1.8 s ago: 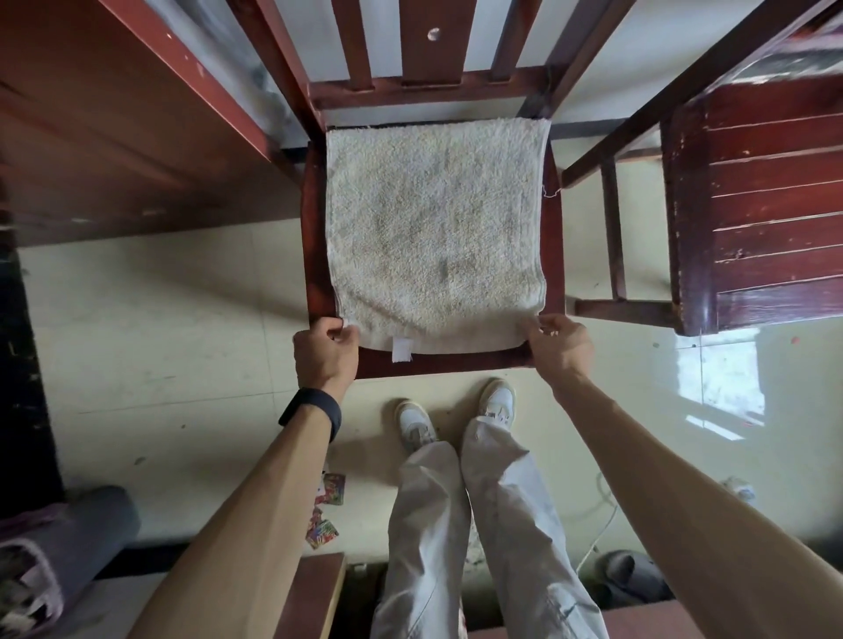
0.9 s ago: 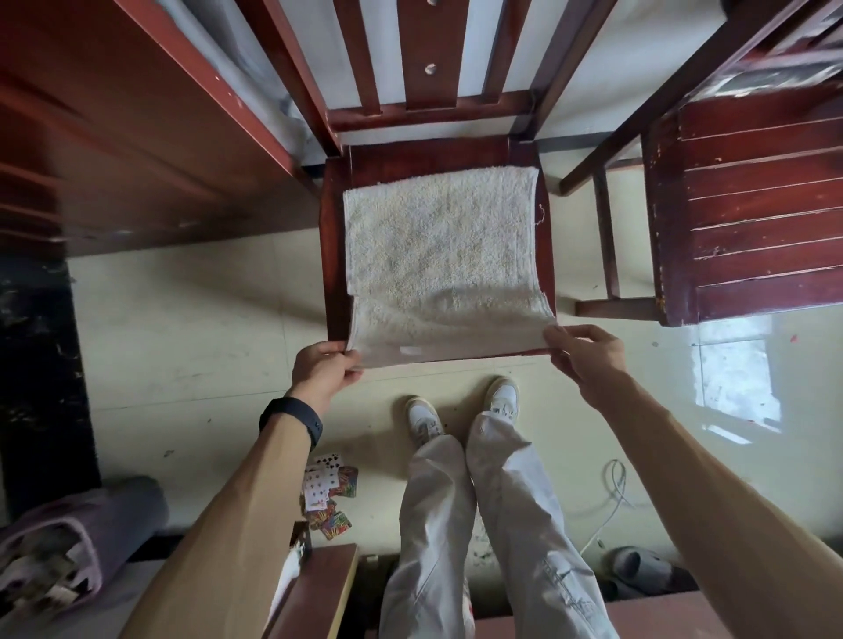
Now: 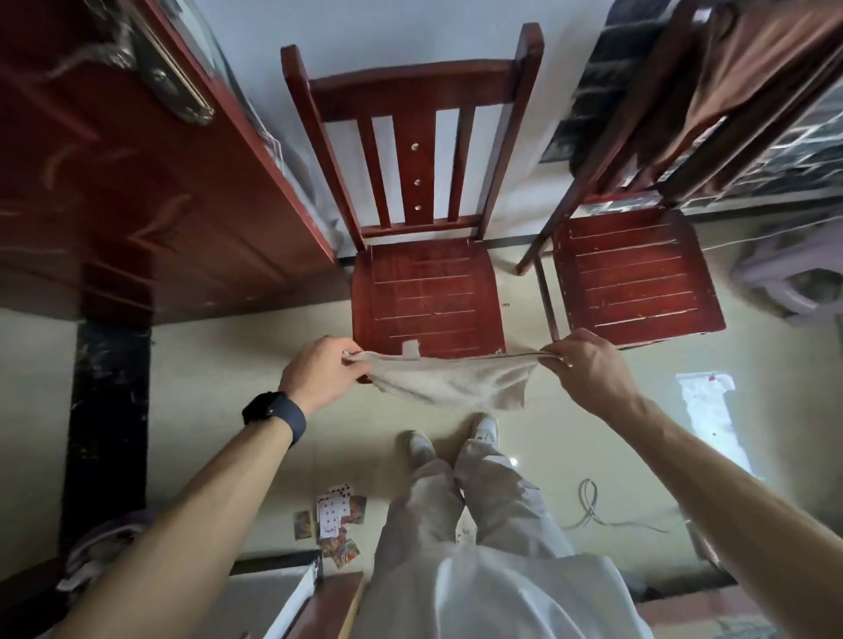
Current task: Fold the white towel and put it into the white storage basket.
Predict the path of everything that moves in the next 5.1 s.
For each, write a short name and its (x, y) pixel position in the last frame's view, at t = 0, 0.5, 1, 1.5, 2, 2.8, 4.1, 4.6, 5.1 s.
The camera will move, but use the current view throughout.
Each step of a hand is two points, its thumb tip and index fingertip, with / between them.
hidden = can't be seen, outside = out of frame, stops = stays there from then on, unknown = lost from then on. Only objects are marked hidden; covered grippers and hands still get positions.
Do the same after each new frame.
white towel: (452, 379) (446, 318) (441, 352) (429, 256) (422, 317) (418, 324) (421, 317) stops
left hand: (368, 366)/(362, 364) (340, 328)/(323, 326) (333, 334)/(326, 332) (327, 254)/(331, 246) (359, 376)/(360, 373) (362, 315)/(364, 320) (362, 301)/(357, 310) (357, 301)/(354, 309) (412, 318)/(395, 299)
right hand: (545, 362)/(546, 352) (570, 310)/(565, 299) (550, 316)/(550, 307) (532, 234)/(537, 226) (506, 354)/(502, 349) (474, 302)/(478, 307) (467, 277)/(469, 279) (467, 272)/(471, 274) (430, 308)/(434, 288)

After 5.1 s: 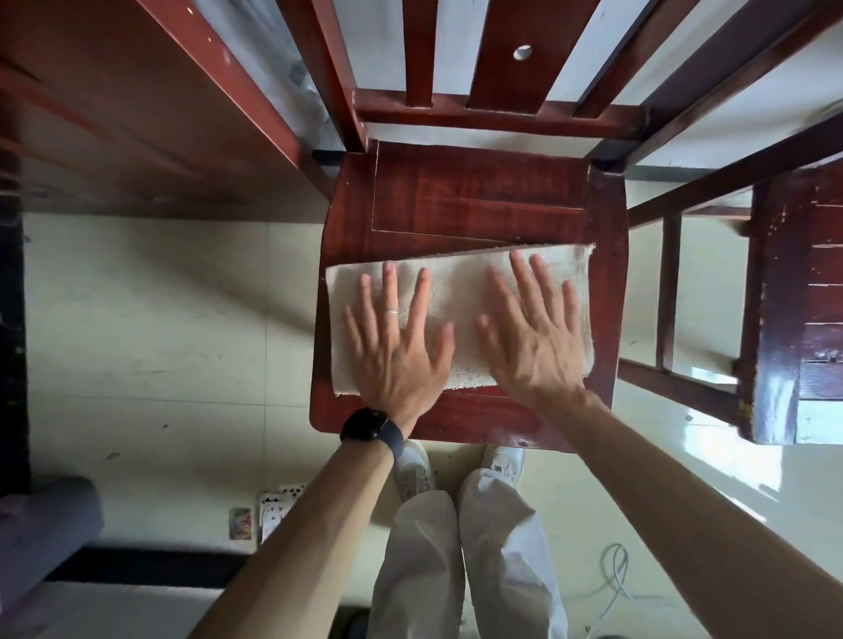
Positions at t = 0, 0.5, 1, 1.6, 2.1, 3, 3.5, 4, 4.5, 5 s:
white towel: (460, 318) (496, 321) (505, 316) (519, 422) (541, 378) (516, 350) (512, 353) (513, 356) (533, 342) hidden
left hand: (442, 326)/(413, 275) (481, 302)/(496, 253) (460, 420)/(450, 426) (456, 530)/(457, 524) (496, 380)/(474, 393) (469, 282)/(448, 308) (497, 345)/(503, 297) (483, 338)/(444, 300) (492, 332)/(470, 321) unknown
right hand: (486, 314)/(500, 268) (538, 383)/(584, 347) (559, 403)/(563, 418) (576, 530)/(575, 524) (612, 381)/(606, 406) (589, 309)/(590, 331) (535, 338)/(558, 295) (557, 356)/(578, 347) (577, 357)/(583, 347) unknown

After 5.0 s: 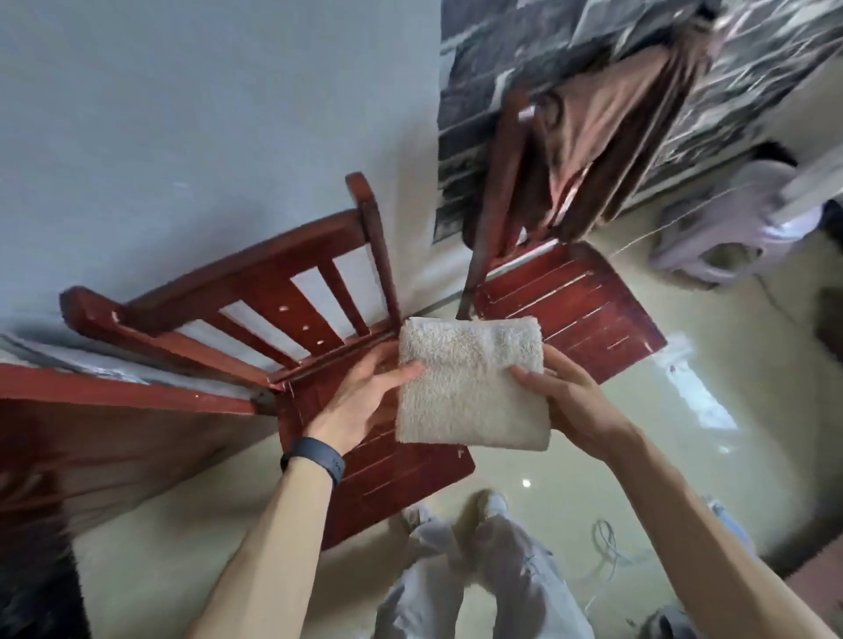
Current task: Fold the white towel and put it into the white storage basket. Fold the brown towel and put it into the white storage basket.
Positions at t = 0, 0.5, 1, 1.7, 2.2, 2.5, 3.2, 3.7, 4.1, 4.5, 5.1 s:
white towel: (472, 382) outside outside outside outside outside outside outside outside outside outside
left hand: (427, 369)/(419, 345) outside outside outside outside outside outside outside outside outside outside
right hand: (514, 369)/(508, 348) outside outside outside outside outside outside outside outside outside outside

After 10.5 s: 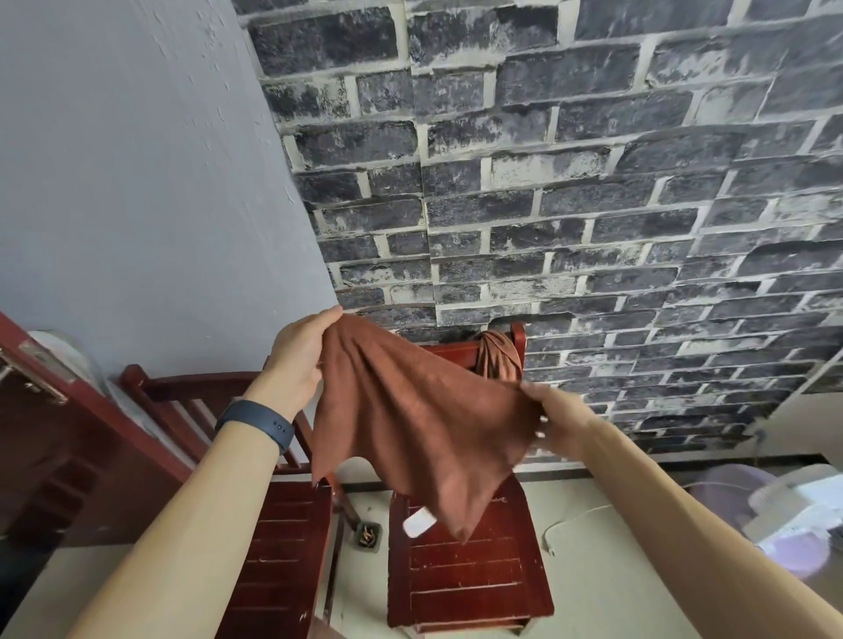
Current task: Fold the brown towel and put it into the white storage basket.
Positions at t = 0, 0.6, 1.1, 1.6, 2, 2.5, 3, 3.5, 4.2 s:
brown towel: (424, 419) (428, 406) (454, 527) (463, 549) (468, 541) (467, 539) (467, 534) (470, 535) (464, 546)
left hand: (346, 309)/(350, 316) (332, 365)/(320, 359) (366, 524)/(362, 498) (392, 503)/(390, 493) (411, 486)/(412, 477) (412, 596)/(398, 595) (411, 591)/(408, 595) (412, 611)/(413, 613) (393, 579)/(401, 564)
right hand: (520, 388)/(510, 399) (542, 344)/(541, 345) (560, 526)/(550, 508) (541, 498)/(531, 482) (513, 479)/(510, 466) (534, 610)/(548, 615) (536, 604)/(545, 611) (546, 609)/(545, 614) (563, 562)/(546, 553)

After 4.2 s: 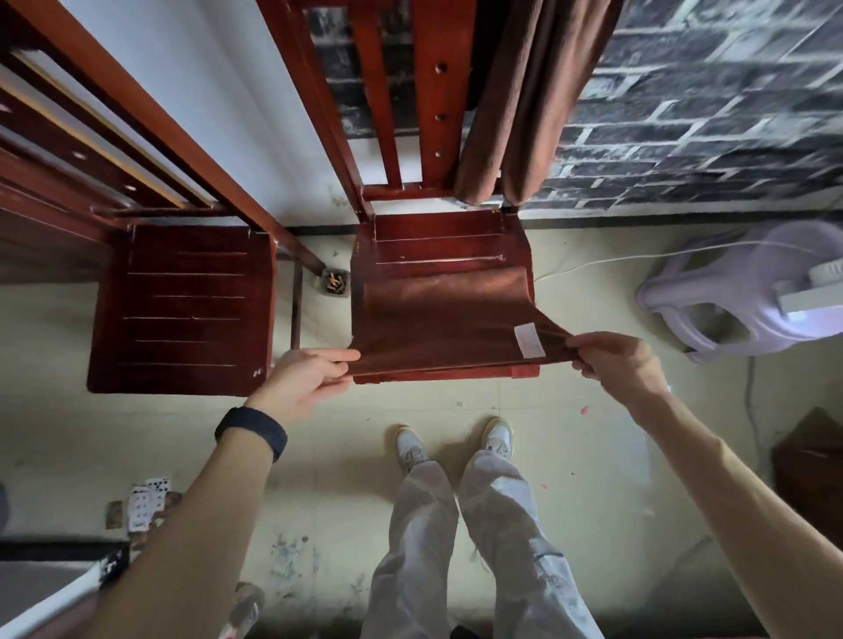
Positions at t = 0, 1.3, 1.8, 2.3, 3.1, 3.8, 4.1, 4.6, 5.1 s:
brown towel: (448, 323) (448, 208) (437, 331) (436, 326) (436, 320) (438, 316) (458, 304) (451, 306) (451, 317)
left hand: (347, 369)/(358, 351) (303, 205)/(291, 201) (346, 398)/(346, 398) (360, 305)/(358, 307) (361, 277)/(359, 282) (413, 310)/(399, 282) (445, 281)/(445, 251) (430, 377)/(420, 381) (424, 390)/(415, 393)
right hand: (586, 356)/(566, 345) (602, 191)/(602, 182) (541, 391)/(539, 383) (515, 305)/(518, 310) (514, 275)/(516, 279) (467, 307)/(478, 280) (481, 348)/(511, 323) (499, 364)/(513, 364) (496, 384)/(505, 382)

